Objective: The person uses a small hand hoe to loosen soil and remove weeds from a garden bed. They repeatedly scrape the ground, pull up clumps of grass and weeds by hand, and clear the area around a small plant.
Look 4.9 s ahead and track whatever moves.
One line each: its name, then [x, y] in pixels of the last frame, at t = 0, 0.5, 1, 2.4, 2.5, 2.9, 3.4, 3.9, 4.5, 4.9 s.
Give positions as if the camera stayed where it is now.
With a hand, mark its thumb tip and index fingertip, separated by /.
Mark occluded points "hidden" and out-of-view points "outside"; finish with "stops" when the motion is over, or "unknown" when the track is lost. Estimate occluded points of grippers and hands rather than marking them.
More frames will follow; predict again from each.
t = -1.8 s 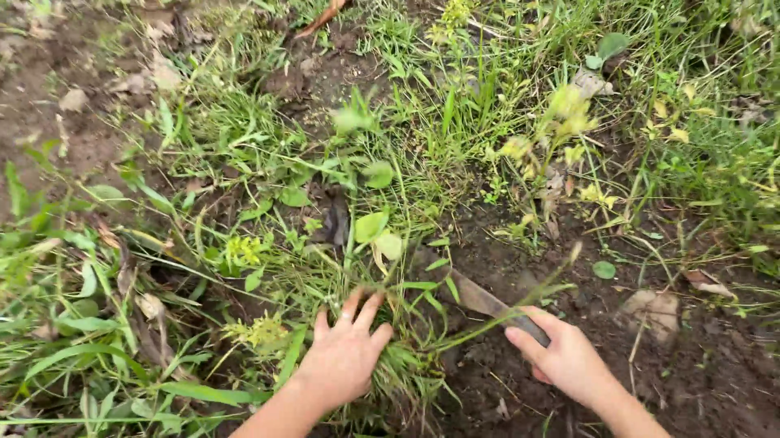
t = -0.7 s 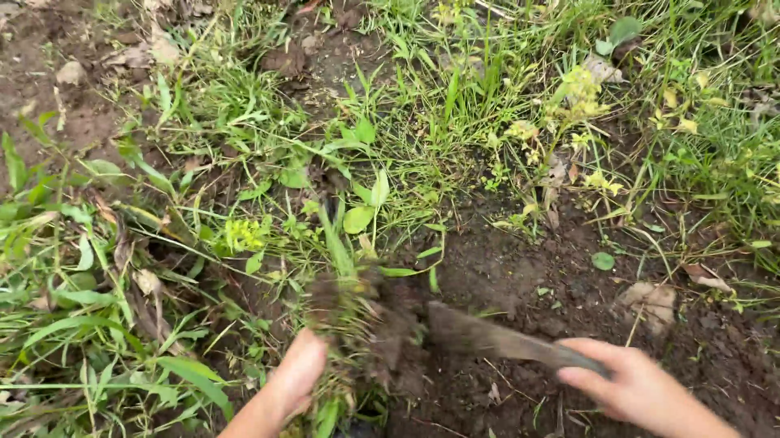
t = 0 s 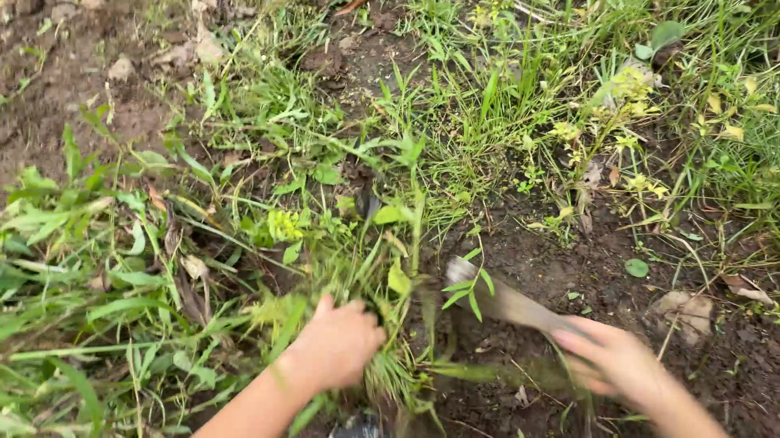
flat-bladed metal hand hoe: [526, 311] [532, 308] [524, 324] [510, 282] [464, 274] [486, 270] [449, 268] [492, 287] [424, 270] [461, 305]
large clump of grass and leafy weeds: [366, 328] [375, 303] [355, 353] [361, 295] [367, 291] [339, 321] [324, 348] [339, 299] [339, 316] [315, 389]
left hand: [348, 359]/[361, 346] [375, 296]/[380, 271] [329, 364]/[338, 351] [343, 280]/[341, 273] [346, 276]/[346, 268] [319, 314]/[319, 311] [306, 346]/[310, 333] [319, 290]/[315, 253] [319, 304]/[318, 303] [295, 419]/[291, 402]
right hand: [555, 334]/[542, 330] [561, 320]/[552, 323] [556, 341]/[546, 337] [532, 293]/[524, 286] [484, 284]/[475, 281] [508, 283]/[506, 279] [471, 275]/[473, 282] [508, 298]/[516, 303] [435, 280]/[432, 279] [509, 329]/[503, 310]

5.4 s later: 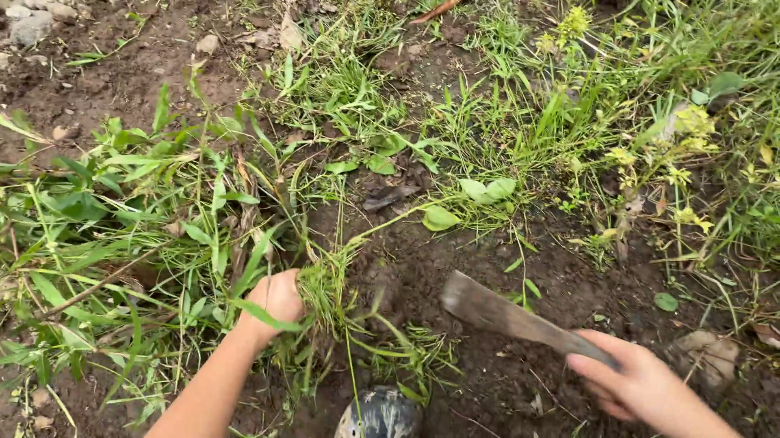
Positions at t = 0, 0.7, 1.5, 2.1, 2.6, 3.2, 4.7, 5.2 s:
flat-bladed metal hand hoe: [526, 325] [561, 388] [551, 392] [489, 347] [462, 329] [450, 319] [510, 291] [510, 296]
large clump of grass and leafy weeds: [319, 304] [417, 261] [430, 316] [398, 290] [356, 301] [270, 229] [4, 224] [122, 253]
left hand: [292, 293]/[302, 281] [422, 253]/[418, 261] [424, 318]/[421, 323] [381, 298]/[373, 294] [351, 304]/[362, 309] [255, 236]/[270, 245] [63, 264]/[60, 272] [171, 282]/[110, 282]
right hand: [575, 364]/[570, 352] [602, 419]/[589, 405] [578, 411]/[566, 401] [519, 376]/[510, 377] [488, 357]/[483, 349] [487, 354]/[483, 351] [560, 340]/[556, 328] [560, 340]/[555, 327]

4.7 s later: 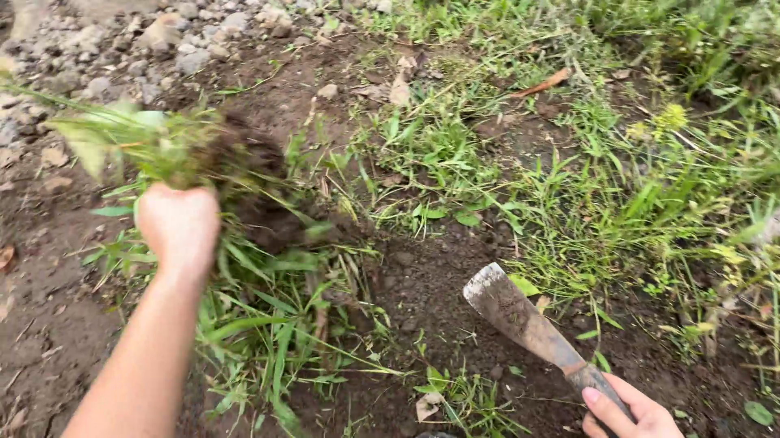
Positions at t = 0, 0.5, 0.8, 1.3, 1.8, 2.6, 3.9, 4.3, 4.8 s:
flat-bladed metal hand hoe: [542, 336] [542, 340] [585, 352] outside [537, 419] [536, 419] [588, 412] [540, 377] [527, 357]
large clump of grass and leafy weeds: [189, 158] [236, 206] [226, 199] stops
small grass tuft: [466, 402] [466, 402] [466, 402] [460, 401] [450, 393] [453, 380] [388, 285] [245, 133] hidden
left hand: [203, 200]/[195, 207] [257, 242]/[209, 229] [336, 242]/[318, 196] [439, 388]/[443, 377] [452, 381]/[430, 379] [444, 382]/[424, 388] [379, 286]/[371, 320] [292, 179]/[218, 147] [370, 342]/[369, 336]
right hand: [585, 394]/[581, 383] [585, 393]/[581, 382] [654, 392]/[632, 383] outside [586, 432]/[578, 430] [587, 435]/[585, 432] [633, 421]/[631, 420] [585, 410]/[583, 397] [558, 388]/[564, 370]

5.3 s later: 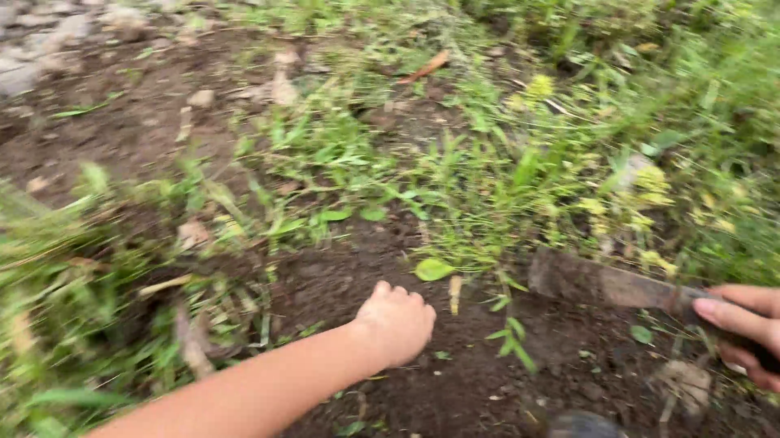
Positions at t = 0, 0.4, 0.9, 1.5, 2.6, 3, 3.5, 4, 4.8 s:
flat-bladed metal hand hoe: [634, 290] [640, 428] outside [588, 391] [612, 374] [602, 358] [599, 355] [591, 354] [582, 379]
yellow-green leafy weed: [631, 209] [631, 209] [622, 198] [621, 221] [624, 196] [583, 215] [578, 222] [611, 226] [506, 268]
left hand: [412, 337]/[410, 326] [559, 336]/[578, 322] [586, 296]/[548, 290] [560, 297]/[545, 308] [569, 280]/[566, 273] [563, 284]/[543, 288] [556, 270]/[539, 274] [560, 256]/[543, 249] [475, 271]/[472, 279]
right hand: [682, 310]/[673, 316] outside outside outside [656, 428]/[638, 433] [634, 412]/[620, 412] [642, 415]/[637, 410] [635, 414]/[627, 407] [617, 409]/[604, 405]

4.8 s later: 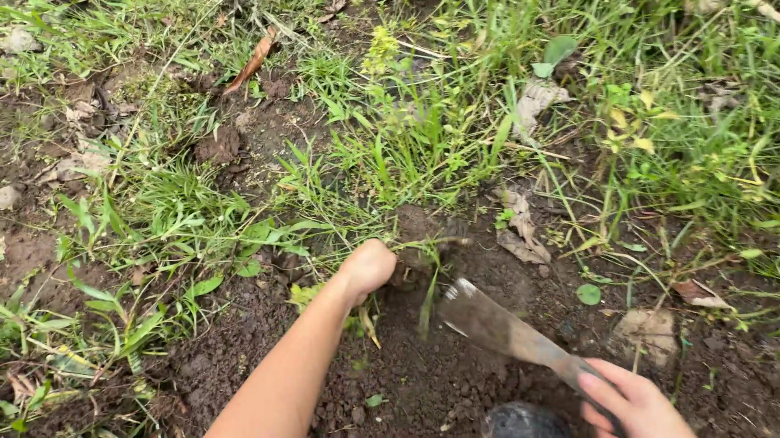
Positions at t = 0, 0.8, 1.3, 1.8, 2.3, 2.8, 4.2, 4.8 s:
flat-bladed metal hand hoe: [526, 343] [492, 295] [503, 277] [472, 269] [487, 272] [487, 289] [424, 243] [402, 226]
yellow-green leafy weed: [372, 280] [374, 290] [381, 289] [384, 273] [53, 287] [322, 242] [196, 261] outside
left hand: [387, 265]/[391, 273] [375, 258]/[384, 266] [357, 246]/[366, 253] [349, 225]/[360, 231] [21, 235]/[53, 236] [327, 247]/[306, 244] [191, 259]/[171, 257] outside
right hand: [565, 367]/[555, 363] [526, 300]/[521, 299] [528, 283]/[522, 288] [505, 276]/[498, 284] [526, 279]/[525, 288] [526, 298]/[516, 297] [476, 256]/[474, 243] [452, 218]/[453, 202]

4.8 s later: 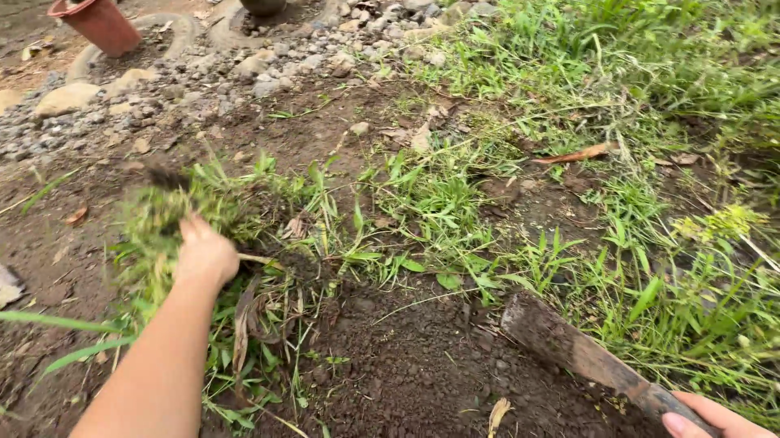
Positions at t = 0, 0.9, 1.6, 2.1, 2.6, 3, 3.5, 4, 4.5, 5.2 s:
flat-bladed metal hand hoe: [591, 360] outside outside outside outside outside outside outside outside [661, 425]
clump of long-bladed grass: [664, 310] [664, 310] [651, 316] [641, 315] [649, 321] [621, 315] [608, 316] [605, 313] [576, 305] [532, 310]
left hand: [218, 248]/[187, 214] [703, 425]/[749, 416] [734, 387]/[698, 373] [732, 364]/[700, 357] [709, 346]/[681, 340] [636, 381]/[624, 354] [653, 372]/[611, 359] [665, 364]/[617, 342] [605, 317]/[582, 325] [549, 308]/[535, 330]
right hand: [665, 409]/[673, 394] outside outside outside outside outside outside outside outside outside

